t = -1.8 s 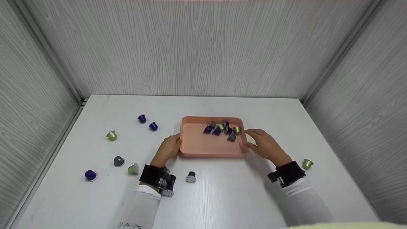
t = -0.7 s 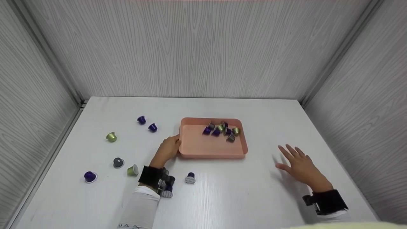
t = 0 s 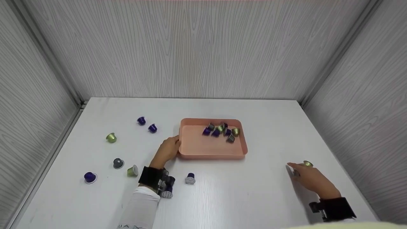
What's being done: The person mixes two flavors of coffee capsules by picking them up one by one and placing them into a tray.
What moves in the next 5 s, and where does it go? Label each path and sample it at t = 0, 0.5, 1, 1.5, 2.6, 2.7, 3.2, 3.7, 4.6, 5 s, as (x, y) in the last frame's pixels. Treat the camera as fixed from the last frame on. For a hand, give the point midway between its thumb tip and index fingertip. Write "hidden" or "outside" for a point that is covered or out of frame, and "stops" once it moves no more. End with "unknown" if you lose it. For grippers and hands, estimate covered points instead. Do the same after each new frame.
gray coffee capsule: (296, 173) (296, 172) (295, 167) (287, 155) (252, 134) (249, 133) (237, 128) (228, 130) (220, 135) (222, 137)
right hand: (288, 168) (290, 172) (288, 164) (281, 156) (246, 133) (243, 131) (231, 127) (217, 126) (218, 133) (219, 133)

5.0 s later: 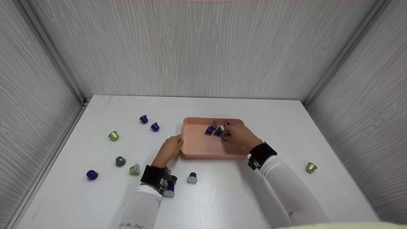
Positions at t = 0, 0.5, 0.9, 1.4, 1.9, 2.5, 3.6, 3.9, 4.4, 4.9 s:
green coffee capsule: (311, 168) (311, 168) (311, 168) (311, 168) hidden hidden (308, 164) (305, 161) (292, 152) (277, 142)
right hand: (222, 133) (232, 134) (243, 137) (264, 141) (280, 146) (294, 155) (302, 162) (298, 158) (286, 150) (271, 141)

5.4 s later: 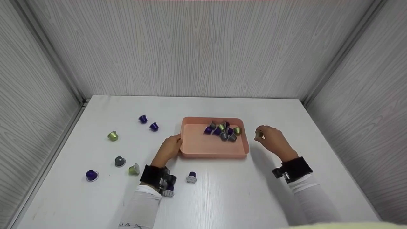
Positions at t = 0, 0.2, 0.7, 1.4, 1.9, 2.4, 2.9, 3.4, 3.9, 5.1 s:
green coffee capsule: (259, 134) (253, 133) (243, 130) (237, 136) (238, 139) stops
right hand: (253, 133) (247, 131) (236, 130) (237, 134) (235, 131) (238, 126) (245, 126) (250, 130) (249, 132) (244, 138)

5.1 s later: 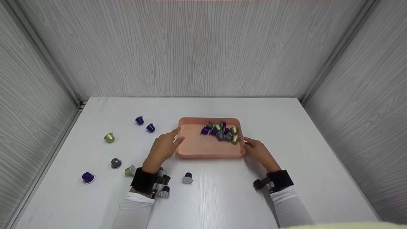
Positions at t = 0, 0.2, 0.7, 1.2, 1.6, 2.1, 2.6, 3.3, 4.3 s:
dark purple coffee capsule: (188, 178) (188, 178) (188, 178) (188, 178) (188, 178) (188, 177) (188, 167) (196, 144) (197, 124)
left hand: (180, 129) (182, 133) (191, 156) (192, 175) (188, 177) (186, 174) (187, 165) (196, 141) (197, 120)

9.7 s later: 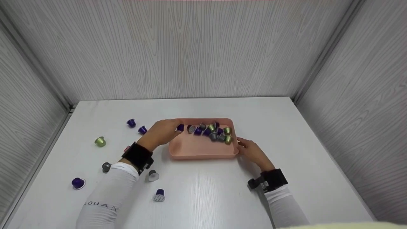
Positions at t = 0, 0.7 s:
purple coffee capsule: (180, 128) (186, 122)

